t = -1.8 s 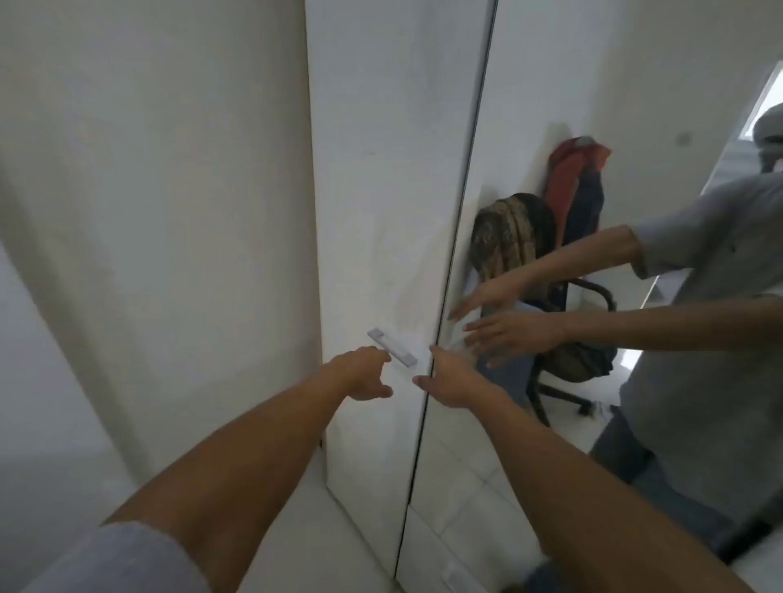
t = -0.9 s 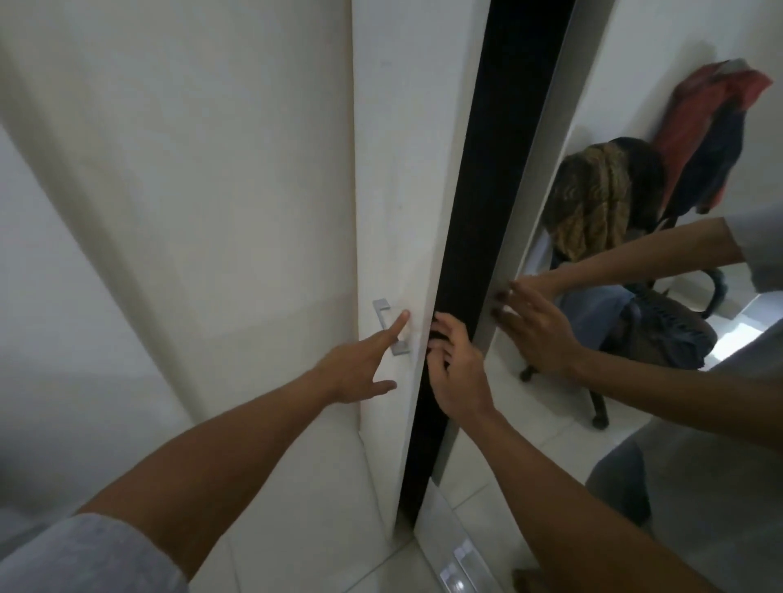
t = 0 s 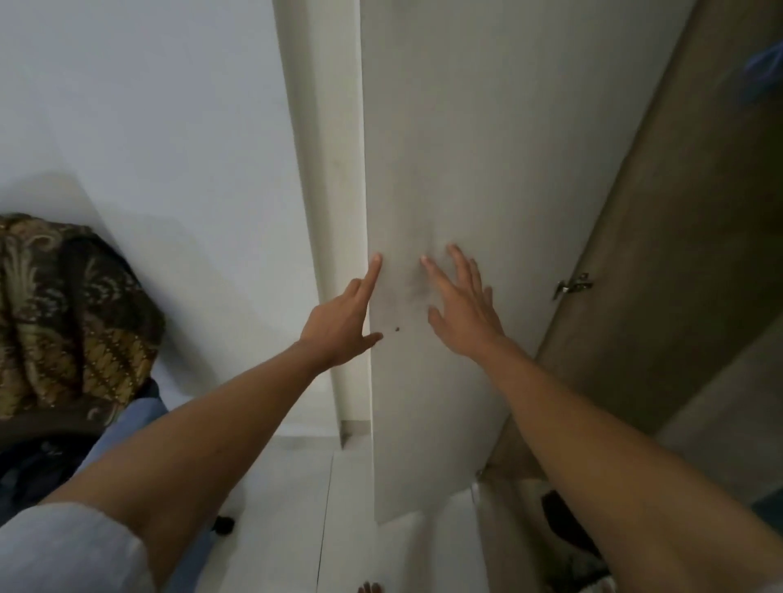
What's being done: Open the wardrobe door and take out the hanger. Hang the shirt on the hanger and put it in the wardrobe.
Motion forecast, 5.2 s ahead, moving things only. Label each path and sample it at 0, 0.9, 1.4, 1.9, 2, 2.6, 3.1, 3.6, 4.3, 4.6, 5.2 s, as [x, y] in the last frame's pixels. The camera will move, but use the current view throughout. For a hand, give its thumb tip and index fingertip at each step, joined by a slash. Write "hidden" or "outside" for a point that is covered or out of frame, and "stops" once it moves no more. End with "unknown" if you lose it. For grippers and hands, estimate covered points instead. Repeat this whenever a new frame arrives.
white wardrobe door: [477, 208] [472, 130] outside stops
blue plastic hanger: [761, 67] [761, 67] [761, 67] [761, 67] [761, 67] outside outside outside outside [125, 19] [25, 215]
left hand: [381, 336]/[375, 255] [390, 252]/[380, 197] [477, 156]/[471, 110] outside outside outside outside [742, 29]/outside [265, 23]/outside [24, 68]/outside outside
right hand: [434, 308]/[428, 257] [450, 256]/[453, 220] [551, 148]/[554, 115] outside outside outside outside [770, 37]/outside [325, 47]/outside [112, 83]/outside [18, 251]/outside

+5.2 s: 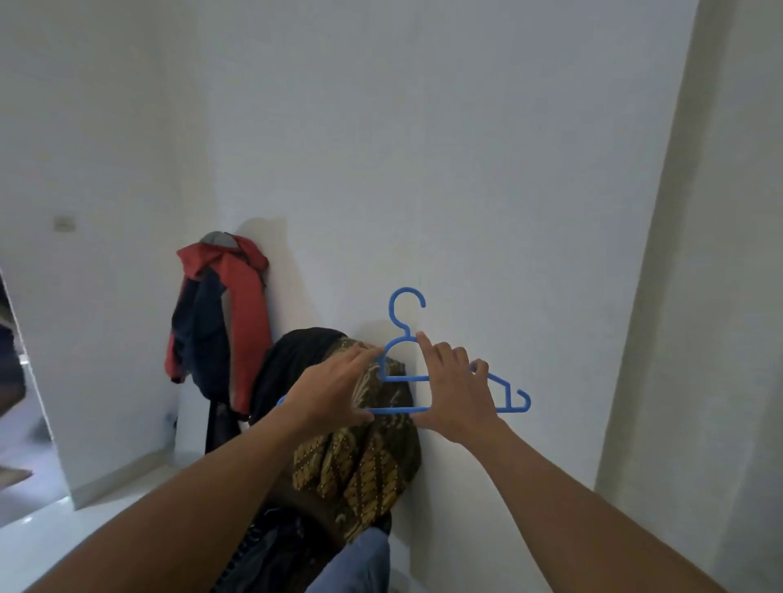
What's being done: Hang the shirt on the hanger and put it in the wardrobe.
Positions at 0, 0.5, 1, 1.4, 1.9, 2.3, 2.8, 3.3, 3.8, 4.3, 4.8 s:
blue plastic hanger: [406, 373] [400, 366] [404, 372] [406, 372] [394, 376] [402, 374] [411, 378] [409, 378] [419, 377] [418, 373] [425, 349]
brown batik shirt: [357, 452] [357, 452] [357, 452] [365, 446] [356, 446] [359, 445] [351, 444] [348, 442] [356, 447] [351, 442] [348, 427]
left hand: [376, 413]/[385, 342] [365, 347]/[362, 333] [370, 352]/[368, 336] [359, 347]/[368, 340] [338, 376]/[353, 364] [365, 349]/[362, 347] [343, 367]/[346, 365] [363, 352]/[360, 353] [380, 367]/[374, 356] [377, 348]/[365, 347] [354, 329]/[364, 324]
right hand: [405, 409]/[423, 332] [395, 387]/[410, 335] [399, 390]/[414, 346] [403, 391]/[415, 346] [394, 395]/[402, 349] [403, 393]/[411, 347] [409, 398]/[420, 351] [408, 399]/[418, 350] [419, 398]/[429, 350] [416, 392]/[428, 345] [423, 371]/[438, 321]

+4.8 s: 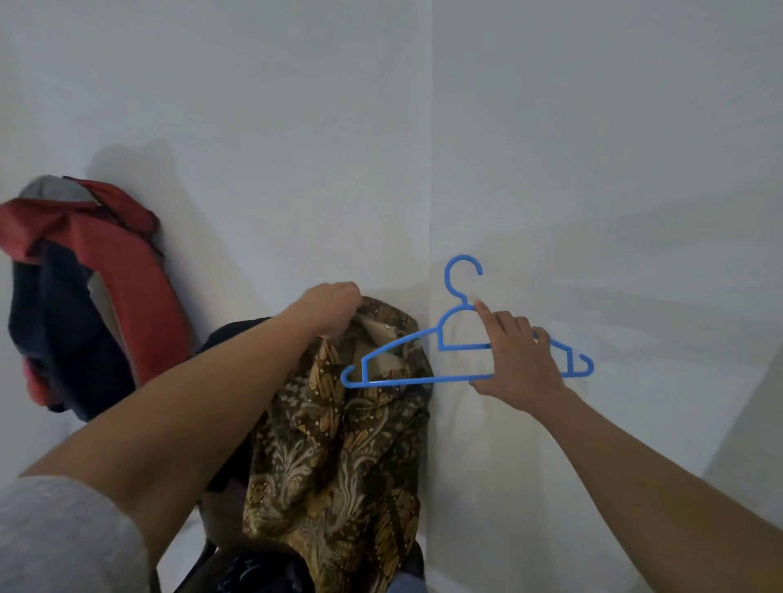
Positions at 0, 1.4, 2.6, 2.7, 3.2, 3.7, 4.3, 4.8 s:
blue plastic hanger: [465, 344] [420, 81] outside outside [245, 29] [247, 56] [291, 19] [343, 12]
brown batik shirt: [343, 452] [296, 290] [200, 267] [193, 267] [216, 276] [225, 288] [276, 249] [314, 255]
left hand: [335, 323]/[349, 311] [390, 143]/outside [270, 84]/outside [261, 96]/outside [247, 127]/outside [244, 137]/outside [301, 92]/outside [335, 110]/outside
right hand: [469, 381]/[482, 299] [386, 146]/outside [464, 119]/[477, 84] [474, 95]/[496, 43] [474, 82]/[459, 53] [507, 37]/outside [381, 114]/[350, 71] outside

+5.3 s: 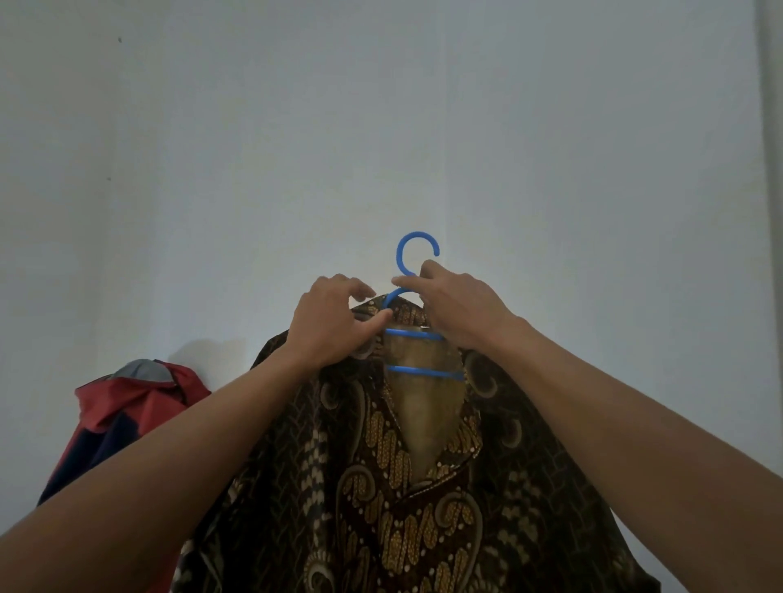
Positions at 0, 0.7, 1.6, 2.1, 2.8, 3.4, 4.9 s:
blue plastic hanger: [416, 330] [439, 342] [467, 340] [573, 294] hidden hidden hidden
brown batik shirt: [410, 477] [430, 481] [446, 488] [546, 470] outside hidden hidden
left hand: [391, 306]/[374, 289] [408, 319]/[408, 296] [454, 386]/[451, 296] [551, 352]/[526, 256] unknown
right hand: [428, 298]/[395, 270] [427, 294]/[430, 289] [459, 300]/[460, 287] [566, 348]/[585, 242] unknown

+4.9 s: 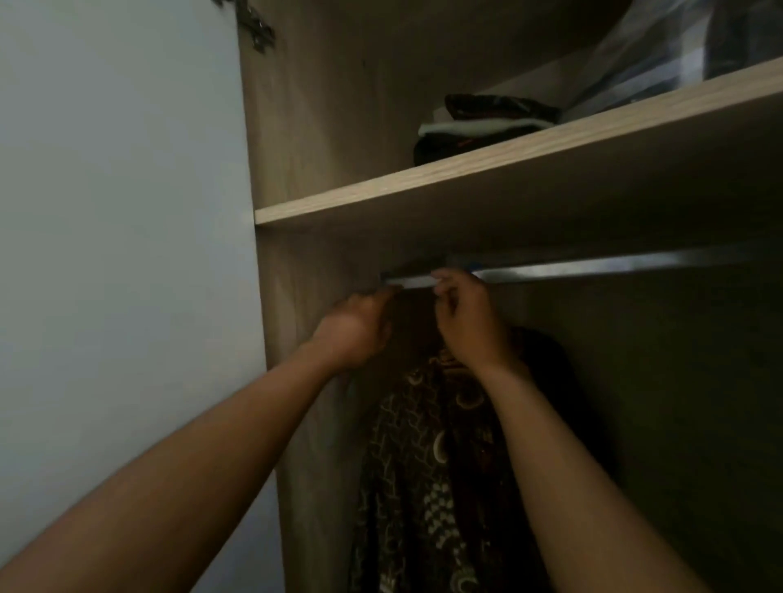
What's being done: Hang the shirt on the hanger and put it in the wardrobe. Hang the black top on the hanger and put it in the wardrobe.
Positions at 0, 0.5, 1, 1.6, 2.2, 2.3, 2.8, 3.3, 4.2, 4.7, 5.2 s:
blue plastic hanger: [475, 312] [492, 347] [492, 347] [492, 347] [492, 347] [492, 347] [492, 347] hidden hidden hidden hidden
teal wire hanger: hidden [384, 347] [385, 355] [357, 330] [246, 382] [177, 425] hidden hidden hidden hidden hidden
left hand: [390, 320]/[394, 283] [368, 392]/[378, 341] [358, 405]/[364, 336] [319, 362]/[322, 320] [164, 459]/[180, 355] [41, 549]/[72, 399] unknown
right hand: [441, 299]/[428, 277] [401, 339]/[398, 322] [406, 352]/[387, 327] [346, 378]/[357, 301] [235, 449]/[274, 309] [173, 508]/[235, 320] unknown

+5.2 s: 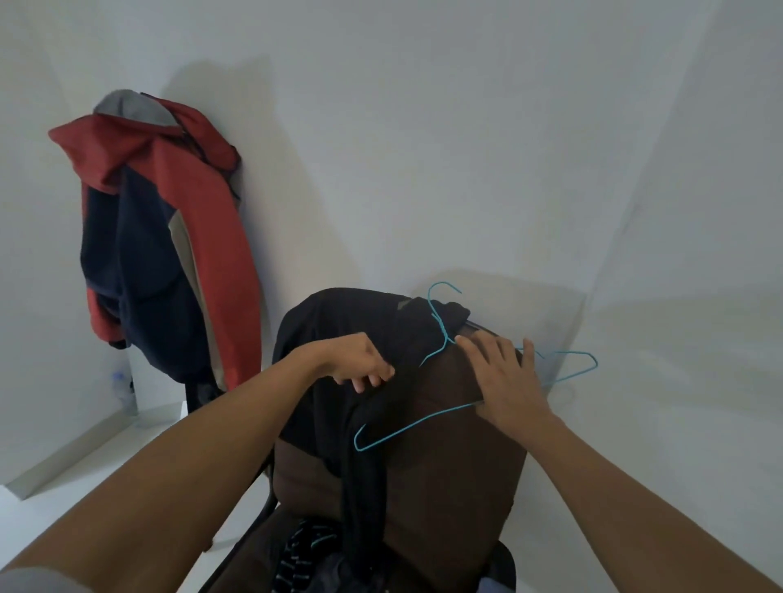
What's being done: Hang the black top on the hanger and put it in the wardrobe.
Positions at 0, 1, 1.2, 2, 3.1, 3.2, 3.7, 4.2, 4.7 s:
teal wire hanger: [462, 372] [482, 378] [486, 380] [489, 388] [530, 337] [544, 322] [715, 219] outside hidden
black top: [349, 373] [391, 380] [395, 381] [402, 391] [401, 379] [404, 373] [457, 368] hidden hidden
left hand: [389, 371]/[386, 381] [423, 320]/[406, 302] [408, 335]/[402, 338] [463, 320]/[460, 311] [451, 255]/[456, 252] [448, 232]/[461, 236] [576, 54]/[601, 90] unknown
right hand: [478, 408]/[464, 341] [500, 419]/[490, 342] [503, 419]/[492, 342] [505, 428]/[496, 351] [535, 384]/[546, 296] [550, 371]/[565, 277] [699, 301]/outside unknown

